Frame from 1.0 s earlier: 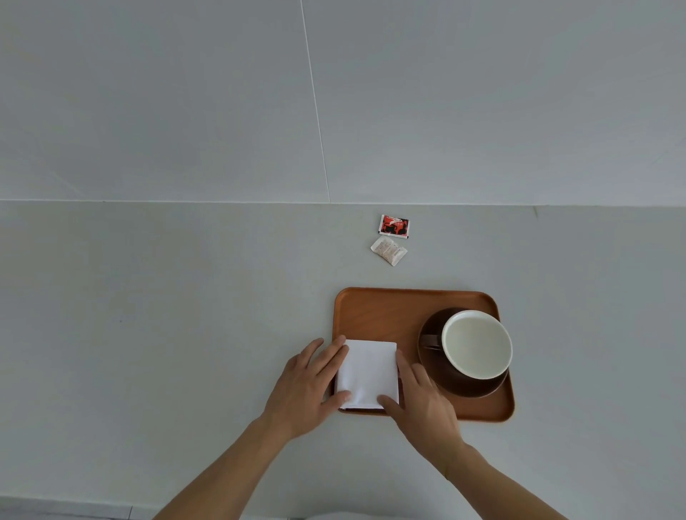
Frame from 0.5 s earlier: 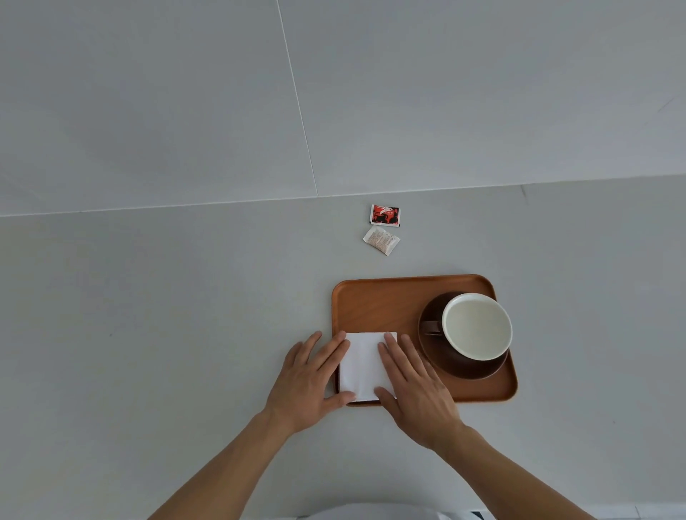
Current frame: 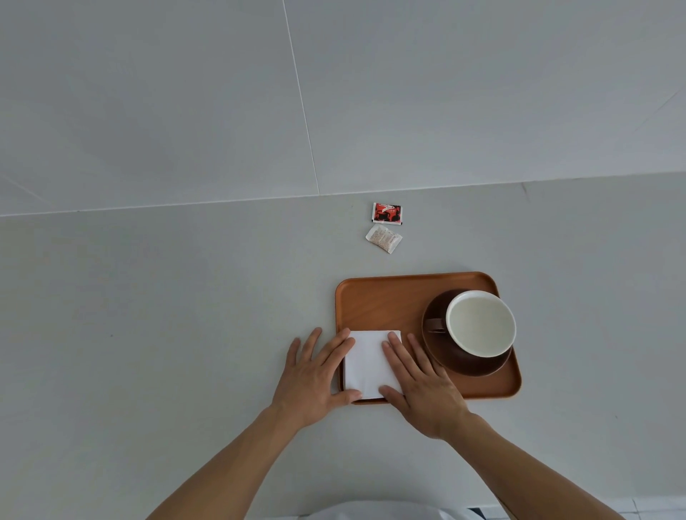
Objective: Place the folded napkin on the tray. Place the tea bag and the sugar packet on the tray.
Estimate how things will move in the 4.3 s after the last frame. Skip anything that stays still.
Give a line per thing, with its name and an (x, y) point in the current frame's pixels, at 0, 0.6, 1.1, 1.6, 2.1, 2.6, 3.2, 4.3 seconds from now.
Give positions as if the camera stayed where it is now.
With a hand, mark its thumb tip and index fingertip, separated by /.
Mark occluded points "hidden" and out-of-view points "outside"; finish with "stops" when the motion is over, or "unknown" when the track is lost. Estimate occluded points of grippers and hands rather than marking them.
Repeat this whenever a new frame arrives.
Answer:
red and black tea bag packet: (387, 213) (387, 213) (387, 213) (387, 213) (390, 215) (403, 232) (388, 300) (387, 298)
white and brown sugar packet: (384, 238) (384, 238) (384, 238) (384, 238) (388, 241) (373, 246) (353, 303) (358, 301)
left hand: (358, 391)/(348, 337) (362, 383)/(353, 342) (375, 289)/(365, 278) (386, 232)/(361, 229) (389, 238)/(369, 227) (368, 253)/(367, 246) (347, 305)/(349, 300) (357, 309)/(357, 286)
right hand: (383, 385)/(389, 340) (382, 383)/(385, 344) (417, 271)/(415, 263) (407, 215)/(403, 202) (392, 219)/(389, 203) (406, 233)/(404, 228) (399, 294)/(394, 282) (390, 306)/(385, 283)

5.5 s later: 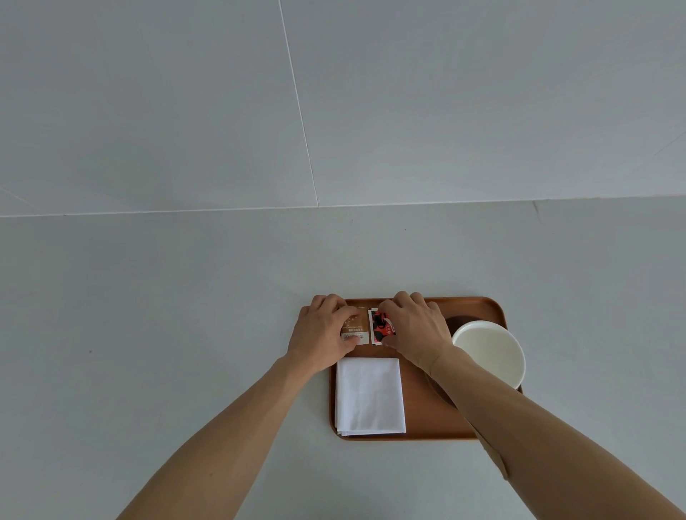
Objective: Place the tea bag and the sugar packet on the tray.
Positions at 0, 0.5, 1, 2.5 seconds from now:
left hand: (356, 338)/(354, 309) (356, 337)/(354, 309) (352, 344)/(350, 320) (354, 429)/(345, 372)
right hand: (380, 335)/(382, 308) (381, 336)/(383, 308) (374, 344)/(374, 322) (377, 429)/(385, 375)

